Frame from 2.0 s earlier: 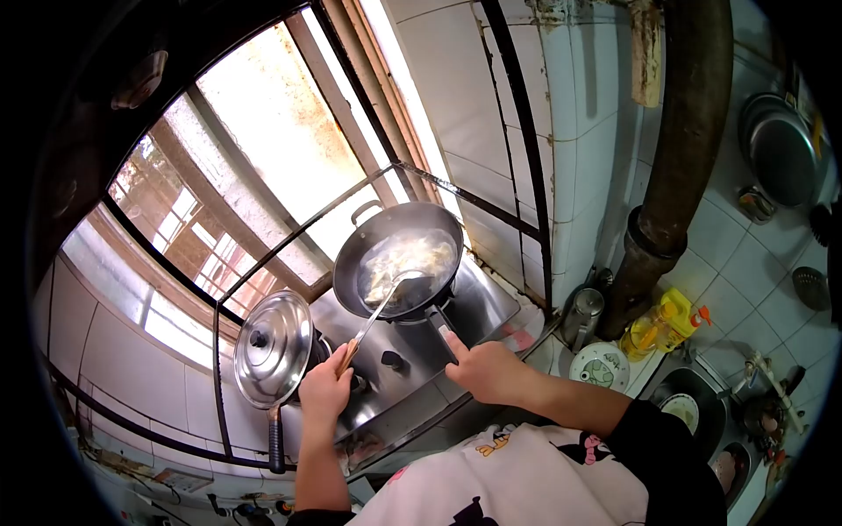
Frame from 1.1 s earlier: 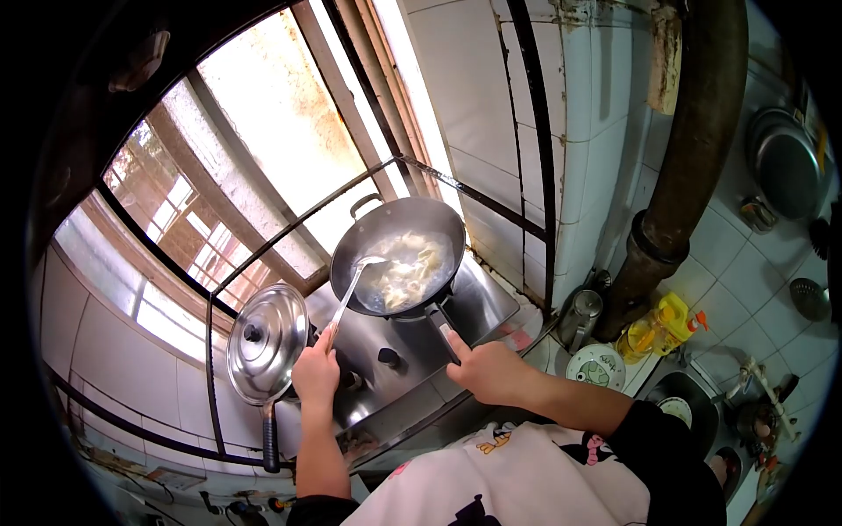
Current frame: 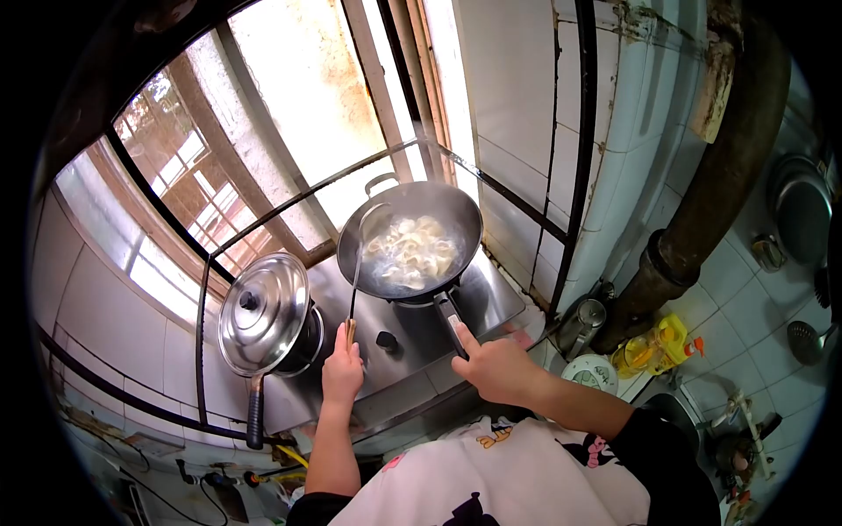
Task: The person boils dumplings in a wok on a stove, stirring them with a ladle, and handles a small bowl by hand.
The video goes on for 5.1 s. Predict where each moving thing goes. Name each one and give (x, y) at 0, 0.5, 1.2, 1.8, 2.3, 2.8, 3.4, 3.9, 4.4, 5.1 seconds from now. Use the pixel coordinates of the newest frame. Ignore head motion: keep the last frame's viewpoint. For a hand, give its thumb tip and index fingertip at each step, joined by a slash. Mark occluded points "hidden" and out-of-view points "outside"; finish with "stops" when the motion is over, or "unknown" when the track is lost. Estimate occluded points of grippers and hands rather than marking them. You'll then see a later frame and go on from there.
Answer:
metal ladle with wooden handle: (357, 276) (355, 275) (356, 274) (356, 275) (356, 274) (356, 275) (356, 275) (356, 276) (346, 270) (357, 255)
left hand: (357, 347)/(343, 327) (368, 352)/(349, 336) (372, 354)/(348, 336) (372, 355)/(348, 336) (372, 355)/(349, 338) (373, 355)/(349, 338) (374, 355)/(349, 339) (373, 356)/(349, 339) (346, 335)/(334, 317) (344, 295)/(346, 291)

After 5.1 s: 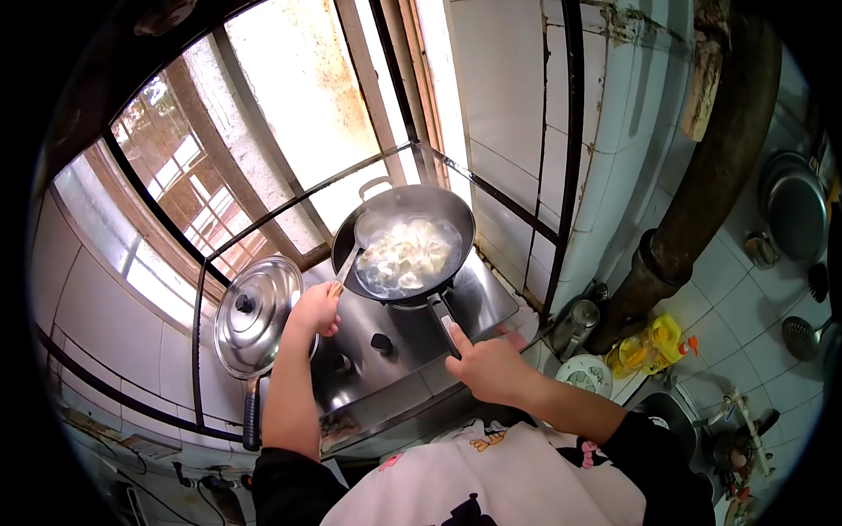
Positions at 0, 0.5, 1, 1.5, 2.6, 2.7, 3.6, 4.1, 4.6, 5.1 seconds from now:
metal ladle with wooden handle: (351, 258) (364, 279) (376, 286) (369, 292) (351, 281) (355, 272) (357, 260) (370, 268) (368, 276) (368, 276)
left hand: (338, 297)/(340, 294) (346, 299)/(356, 295) (347, 324)/(357, 310) (321, 359)/(319, 330) (318, 329)/(323, 302) (326, 320)/(327, 293) (349, 316)/(339, 290) (373, 325)/(367, 292) (528, 410)/(538, 406) (552, 402)/(540, 395)
right hand: (475, 373)/(469, 368) (475, 373)/(473, 369) (474, 372)/(471, 366) (474, 372)/(471, 367) (474, 373)/(473, 368) (474, 374)/(473, 369) (475, 374)/(465, 365) (489, 381)/(484, 340) (604, 403)/(620, 395) (592, 412)/(593, 404)

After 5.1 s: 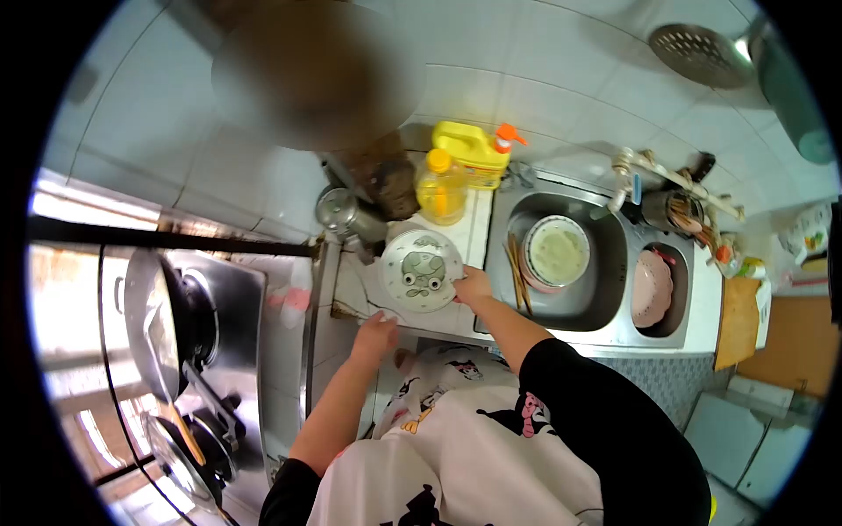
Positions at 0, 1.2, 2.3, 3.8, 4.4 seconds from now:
white bowl with green frog picture: (421, 271) (575, 228) (573, 230) (269, 371) (139, 330)
left hand: (393, 318)/(383, 313) (551, 245)/(548, 227) (549, 247)/(547, 230) (231, 448)/(221, 414) (178, 441)/(159, 429)
right hand: (456, 282)/(451, 271) (633, 189)/(633, 169) (628, 177)/(624, 167) (332, 379)/(305, 330) (152, 356)/(140, 309)

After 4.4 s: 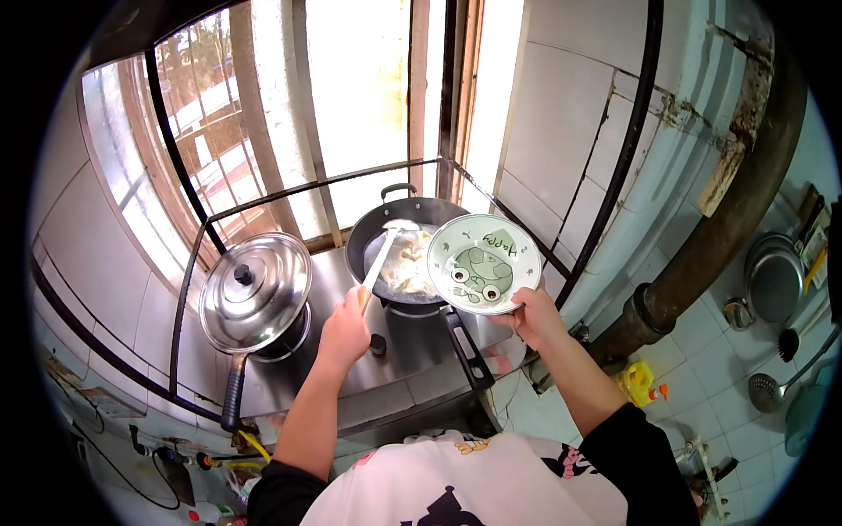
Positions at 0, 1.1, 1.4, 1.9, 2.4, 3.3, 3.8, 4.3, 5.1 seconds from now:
metal ladle with wooden handle: (379, 260) (340, 279) (346, 281) (355, 280) (387, 297) (482, 314) (464, 327) (400, 295) (384, 298)
white bowl with green frog picture: (484, 264) (437, 196) (453, 210) (458, 215) (508, 279) (570, 419) (561, 416) (557, 410) (557, 410)
left hand: (361, 316)/(357, 289) (334, 340)/(331, 316) (340, 340)/(339, 315) (352, 346)/(346, 318) (373, 353)/(383, 337) (497, 383)/(503, 355) (481, 392)/(486, 365) (428, 365)/(422, 340) (356, 379)/(351, 346)
right hand: (513, 297)/(510, 265) (458, 204)/(469, 176) (482, 218)/(484, 183) (479, 233)/(491, 216) (537, 310)/(519, 303) (558, 440)/(566, 434) (549, 436)/(556, 431) (550, 448)/(549, 443) (456, 386)/(449, 364)

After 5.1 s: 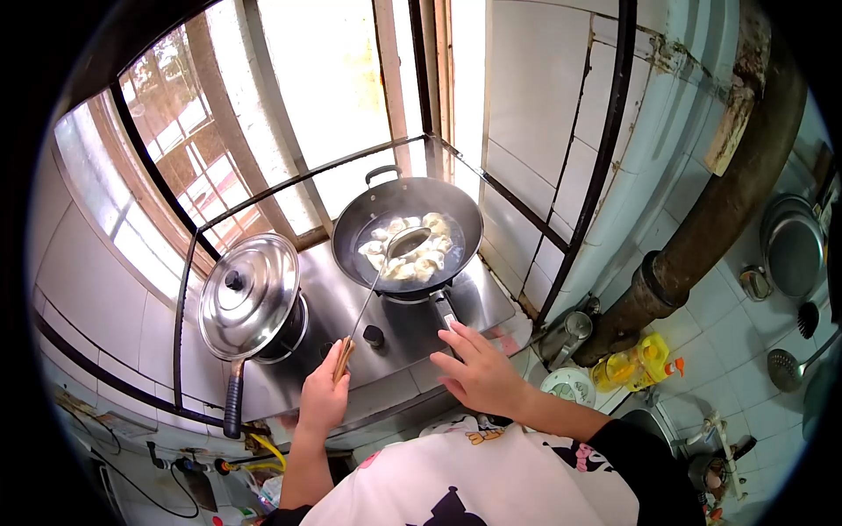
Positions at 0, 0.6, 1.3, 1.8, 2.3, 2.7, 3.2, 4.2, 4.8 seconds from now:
metal ladle with wooden handle: (372, 289) (350, 304) (383, 284) (381, 261) (357, 262) stops
left hand: (347, 377)/(339, 343) (289, 381)/(294, 348) (337, 344)/(342, 314) (354, 329)/(351, 299) (352, 344)/(337, 314) (362, 349)/(336, 316) stops
right hand: (448, 379)/(437, 357) (465, 370)/(448, 357) (463, 372)/(451, 358) (461, 373)/(449, 358) (463, 371)/(453, 360) (464, 369)/(456, 361) (464, 369)/(461, 365) stops

